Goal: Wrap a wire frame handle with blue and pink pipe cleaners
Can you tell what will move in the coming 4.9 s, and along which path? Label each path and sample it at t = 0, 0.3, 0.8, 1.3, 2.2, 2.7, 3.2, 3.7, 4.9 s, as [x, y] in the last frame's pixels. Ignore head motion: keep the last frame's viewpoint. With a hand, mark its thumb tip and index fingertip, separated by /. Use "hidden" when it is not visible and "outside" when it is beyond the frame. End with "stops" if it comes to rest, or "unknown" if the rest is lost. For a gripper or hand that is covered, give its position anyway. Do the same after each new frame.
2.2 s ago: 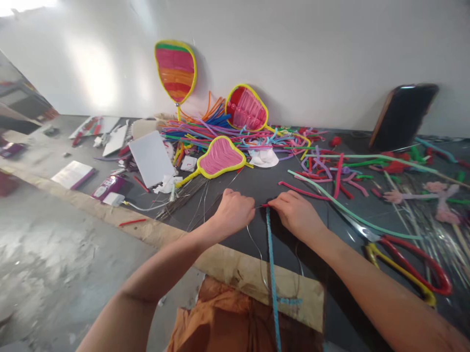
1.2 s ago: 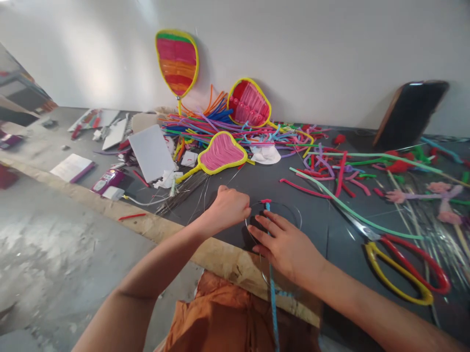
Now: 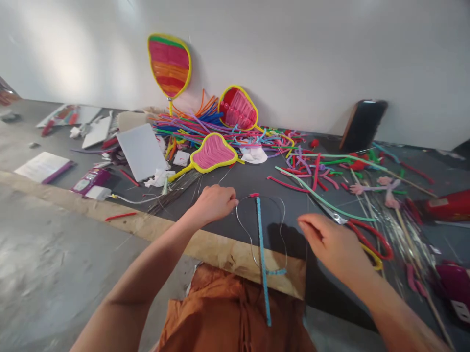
wire fan frame with blue handle: [261, 244] [261, 245] [266, 235] [397, 191] outside hidden hidden [367, 118] [315, 181]
left hand: [236, 200]/[233, 202] [234, 220]/[235, 215] [253, 188]/[254, 191] [307, 85]/[306, 91] unknown
right hand: [303, 224]/[297, 223] [262, 286]/[271, 284] [285, 276]/[282, 281] unknown

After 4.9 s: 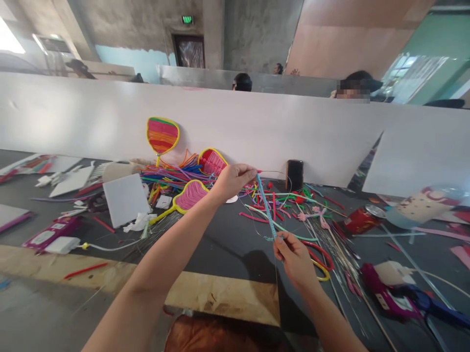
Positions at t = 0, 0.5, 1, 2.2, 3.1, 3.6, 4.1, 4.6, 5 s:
wire fan frame with blue handle: [267, 210] [266, 213] [266, 215] [377, 203] outside [380, 218] [244, 251] [245, 252] [248, 250]
left hand: [258, 171]/[259, 175] [256, 174]/[258, 179] [258, 176]/[260, 182] [374, 141]/[373, 152] outside [393, 151]/[378, 167] [240, 209]/[239, 217] [240, 216]/[240, 220] [241, 216]/[241, 220]
right hand: [277, 236]/[275, 238] [275, 244]/[272, 242] [272, 246]/[270, 244] [384, 254]/[377, 252] [461, 284]/[458, 289] [369, 269]/[366, 275] [270, 282]/[267, 280] [260, 303]/[247, 300] [260, 320]/[256, 308]

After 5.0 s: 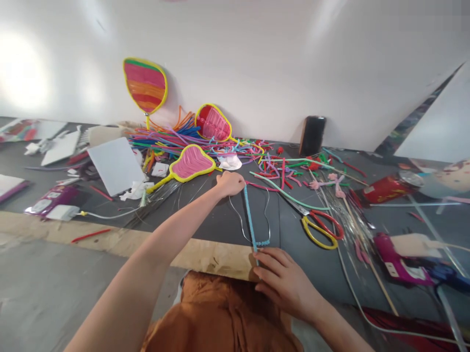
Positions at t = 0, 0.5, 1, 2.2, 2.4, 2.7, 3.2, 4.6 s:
wire fan frame with blue handle: [249, 219] [254, 218] [258, 213] [273, 201] [274, 201] [296, 194] [348, 180] hidden
left hand: [242, 184]/[243, 189] [243, 183]/[243, 187] [244, 176]/[243, 183] [260, 162]/[258, 168] [261, 163]/[258, 170] [284, 154]/[282, 162] [324, 132]/[316, 143] [239, 198]/[243, 195]
right hand: [259, 283]/[255, 273] [277, 258]/[269, 251] [277, 249]/[280, 231] [285, 233]/[283, 236] [286, 232]/[284, 239] [308, 226]/[307, 237] [358, 214]/[355, 224] unknown

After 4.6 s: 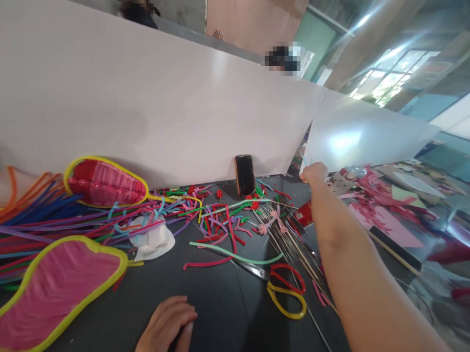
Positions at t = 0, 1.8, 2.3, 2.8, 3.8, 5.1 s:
wire fan frame with blue handle: hidden hidden [256, 291] outside outside outside
left hand: [190, 324]/[196, 316] [190, 325]/[203, 324] [164, 326]/[171, 296] [159, 326]/[174, 307] [161, 319]/[177, 299] [181, 323]/[185, 305]

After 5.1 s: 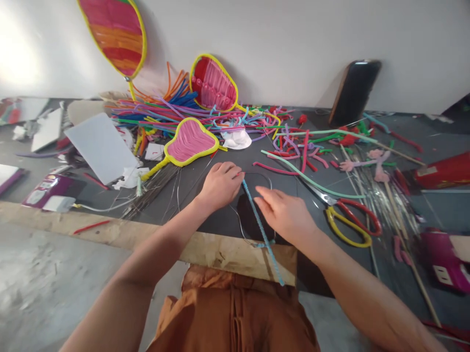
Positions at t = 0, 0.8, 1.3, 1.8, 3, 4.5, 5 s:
wire fan frame with blue handle: [259, 223] [255, 221] [251, 219] stops
left hand: [242, 182]/[246, 178] [249, 186]/[249, 175] [250, 186]/[251, 175] [249, 186]/[248, 172] [249, 185]/[247, 173] [249, 220]/[258, 202] [257, 282]/[267, 238]
right hand: [260, 201]/[257, 191] [270, 271]/[263, 256] [268, 267]/[257, 253] [263, 178]/[258, 171] [257, 172]/[250, 171] [267, 205]/[260, 206] [268, 205]/[260, 206]

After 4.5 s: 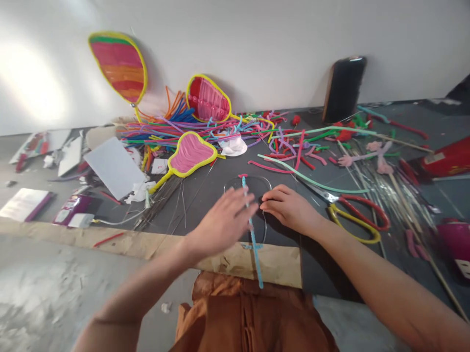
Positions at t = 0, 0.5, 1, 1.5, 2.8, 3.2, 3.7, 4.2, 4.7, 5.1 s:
left hand: [249, 223]/[256, 205] [261, 285]/[269, 240] [262, 283]/[269, 240] [260, 277]/[267, 238] [234, 250]/[240, 247] [241, 245]/[245, 246] [229, 218]/[239, 211] [241, 174]/[246, 173] [244, 174]/[245, 176] [245, 175]/[245, 181]
right hand: [266, 207]/[261, 209] [268, 207]/[260, 208] [268, 206]/[263, 210] [276, 205]/[263, 208] [264, 256]/[258, 250] [259, 253]/[255, 248] [272, 246]/[261, 240] [261, 178]/[255, 174] [243, 201]/[252, 201] [249, 199]/[254, 201]

